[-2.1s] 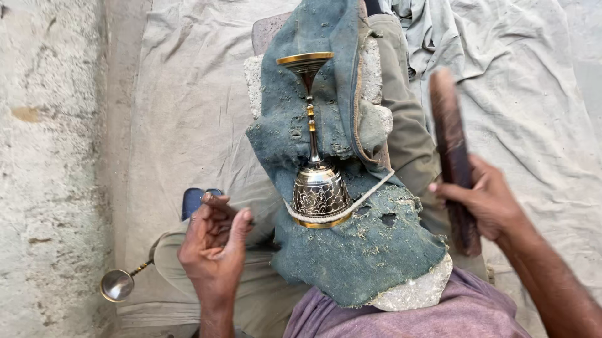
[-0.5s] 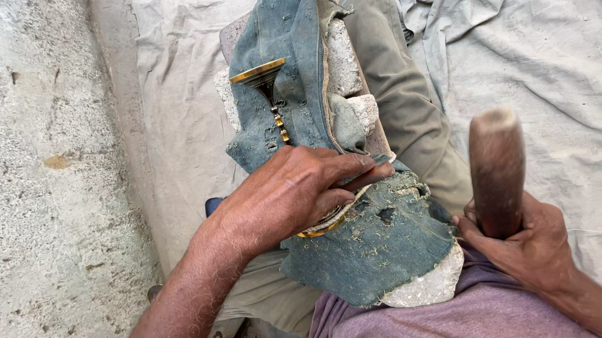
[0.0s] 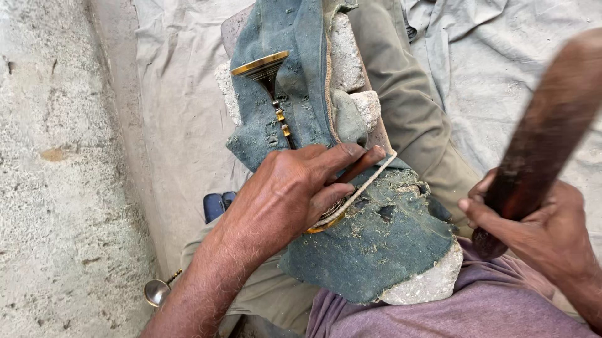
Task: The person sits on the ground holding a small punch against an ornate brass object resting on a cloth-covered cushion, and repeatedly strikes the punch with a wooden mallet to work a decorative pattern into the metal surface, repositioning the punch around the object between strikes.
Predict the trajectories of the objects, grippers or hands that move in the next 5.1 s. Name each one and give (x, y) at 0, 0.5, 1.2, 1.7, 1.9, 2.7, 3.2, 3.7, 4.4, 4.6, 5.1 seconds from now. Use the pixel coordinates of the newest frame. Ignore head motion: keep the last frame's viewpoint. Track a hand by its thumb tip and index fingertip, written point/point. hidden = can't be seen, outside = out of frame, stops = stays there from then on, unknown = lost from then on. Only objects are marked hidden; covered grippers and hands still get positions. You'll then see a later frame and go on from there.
dark wooden mallet stick: (534, 155) (477, 175) (535, 141) (498, 130) (492, 132) (447, 132) (507, 83) (555, 61) (555, 55) (493, 66) (446, 110)
small brown metal punch: (356, 168) (360, 170) (343, 167) (346, 167) (350, 170) (340, 160) (337, 157) (333, 155) (328, 155) (327, 156) (322, 159)
left hand: (354, 193)/(378, 146) (354, 196)/(376, 152) (341, 192)/(345, 145) (345, 194)/(356, 146) (347, 198)/(361, 154) (341, 188)/(345, 138) (341, 185)/(340, 130) (338, 181)/(331, 129) (333, 181)/(324, 132) (333, 183)/(326, 131) (331, 184)/(319, 134)
right hand: (465, 211)/(473, 202) (460, 214)/(473, 204) (479, 212)/(489, 177) (472, 189)/(478, 166) (476, 191)/(477, 164) (479, 173)/(479, 145) (482, 160)/(478, 131) (487, 142)/(496, 110) (487, 138)/(491, 102) (493, 136)/(490, 99) (499, 134)/(485, 93)

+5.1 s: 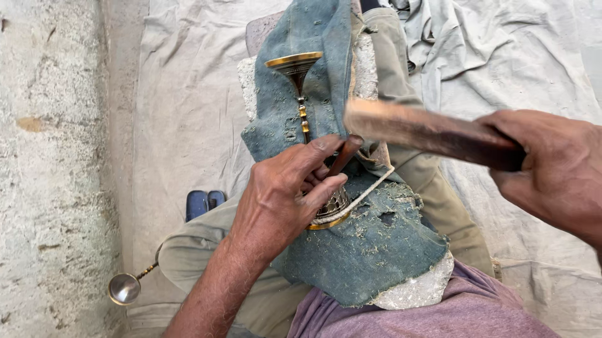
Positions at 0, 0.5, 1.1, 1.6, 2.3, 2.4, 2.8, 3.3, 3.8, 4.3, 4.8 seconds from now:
dark wooden mallet stick: (444, 136) (536, 108) (450, 115) (526, 84) (441, 80) (434, 102) (455, 64) (433, 119) (434, 103) (471, 70) (453, 112)
small brown metal punch: (340, 161) (340, 159) (338, 161) (319, 152) (324, 150) (324, 151) (324, 147) (325, 150) (326, 148) (328, 149) (329, 153)
left hand: (344, 185)/(342, 137) (346, 181)/(343, 133) (343, 185)/(344, 140) (334, 177)/(320, 140) (334, 174)/(321, 132) (334, 173)/(321, 131) (333, 171)/(322, 126) (333, 170)/(322, 128) (333, 172)/(324, 127) (333, 173)/(327, 128) (334, 176)/(329, 131)
right hand: (488, 163)/(479, 126) (475, 165)/(482, 131) (463, 157)/(462, 127) (472, 149)/(475, 118) (487, 127)/(482, 103) (491, 135)/(477, 111) (490, 134)/(472, 101) (489, 136)/(476, 114) (475, 136)/(466, 105) (487, 141)/(479, 116) (482, 147)/(478, 123)

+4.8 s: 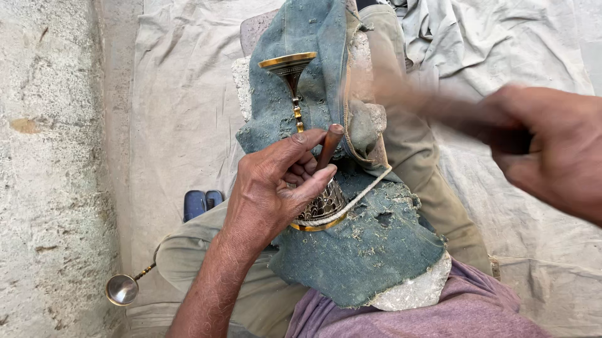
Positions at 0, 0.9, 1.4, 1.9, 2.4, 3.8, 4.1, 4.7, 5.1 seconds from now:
dark wooden mallet stick: (451, 111) (464, 168) (474, 108) (511, 71) (479, 153) (535, 106) (478, 125) (485, 181) (496, 188)
small brown metal punch: (326, 153) (355, 156) (337, 153) (318, 154) (360, 159) (330, 148) (321, 143) (353, 186) (365, 193)
left hand: (332, 176)/(326, 132) (350, 184)/(364, 142) (342, 177)/(339, 133) (330, 175)/(314, 140) (355, 184)/(368, 141) (336, 175)/(331, 134) (336, 174)/(326, 122) (347, 213)/(367, 172) (353, 216)/(378, 175)
right hand: (481, 147)/(477, 122) (447, 213)/(462, 152) (464, 178)/(458, 120) (470, 133)/(470, 105) (457, 195)/(465, 156) (462, 134)/(480, 101) (462, 178)/(472, 153) (459, 232)/(470, 211) (458, 219)/(468, 203)

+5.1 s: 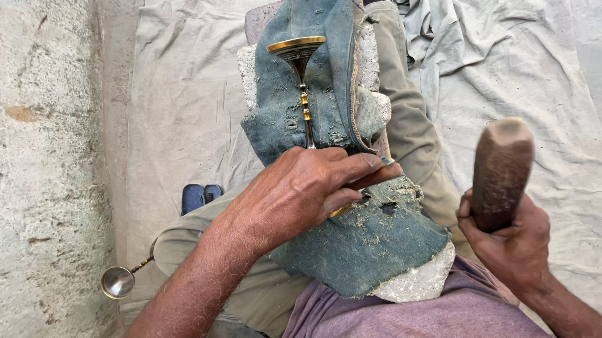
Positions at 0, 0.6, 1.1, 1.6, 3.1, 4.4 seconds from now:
dark wooden mallet stick: (499, 180) (475, 182) (505, 169) (540, 155) (474, 167) (462, 164)
small brown metal punch: (373, 178) (371, 176) (371, 174) (366, 172) (357, 171) (361, 160)
left hand: (359, 202)/(385, 161) (362, 201)/(385, 156) (360, 199)/(382, 153) (358, 197)/(381, 150) (351, 195)/(366, 152) (356, 189)/(370, 141)
right hand: (460, 211)/(471, 195) (466, 211)/(472, 193) (470, 203)/(476, 183) (482, 197)/(484, 180) (482, 196)/(487, 178) (479, 188)/(480, 162)

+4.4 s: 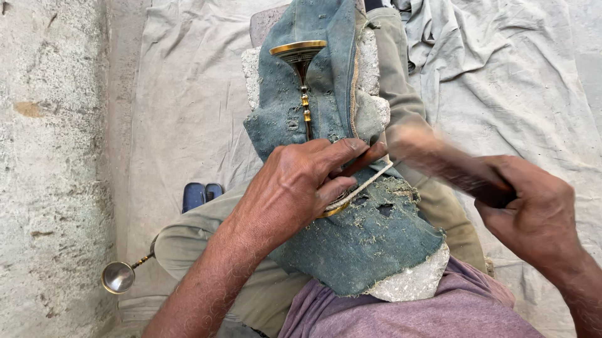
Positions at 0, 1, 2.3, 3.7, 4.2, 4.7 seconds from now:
dark wooden mallet stick: (459, 169) (493, 139) (528, 123) (451, 164) (477, 167) (518, 181)
small brown metal punch: (359, 162) (356, 159) (351, 159) (357, 167) (357, 177) (361, 184)
left hand: (354, 190)/(369, 144) (351, 186)/(360, 140) (349, 183)/(352, 136) (349, 191)/(366, 149) (352, 200)/(366, 159) (351, 203)/(371, 168)
right hand: (475, 192)/(476, 167) (475, 183)/(483, 159) (477, 177)/(487, 150) (472, 188)/(474, 159) (469, 194)/(476, 172) (470, 194)/(483, 173)

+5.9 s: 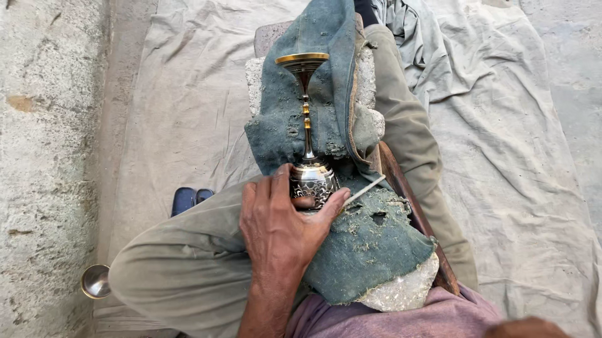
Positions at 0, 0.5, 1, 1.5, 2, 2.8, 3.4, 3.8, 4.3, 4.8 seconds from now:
dark wooden mallet stick: (414, 214) (414, 214) (414, 214) (413, 204) (509, 168) (500, 66) (362, 126) (358, 100) (400, 128) (389, 118)
small brown metal punch: (299, 202) (286, 195) (235, 231) (213, 176) (281, 190) (286, 183) (295, 182) (297, 181) (300, 182) (300, 177)
engraved brass goblet: (308, 139) (310, 141) (296, 132) stops
left hand: (342, 198)/(290, 170) (320, 198)/(313, 171) (250, 212)/(239, 193) (223, 189)/(222, 171) (295, 199)/(284, 175) (308, 189)/(284, 169) (315, 191)/(287, 166) (316, 193)/(292, 169) (316, 193)/(292, 162) (316, 193)/(293, 160)
right hand: outside outside/(521, 334) (515, 327)/(522, 308) (417, 252)/(429, 208) (466, 226)/(473, 178) (453, 155)/(446, 115) (446, 114)/(398, 78) (424, 116)/(404, 93) (458, 115)/(430, 83) (457, 113)/(438, 90)

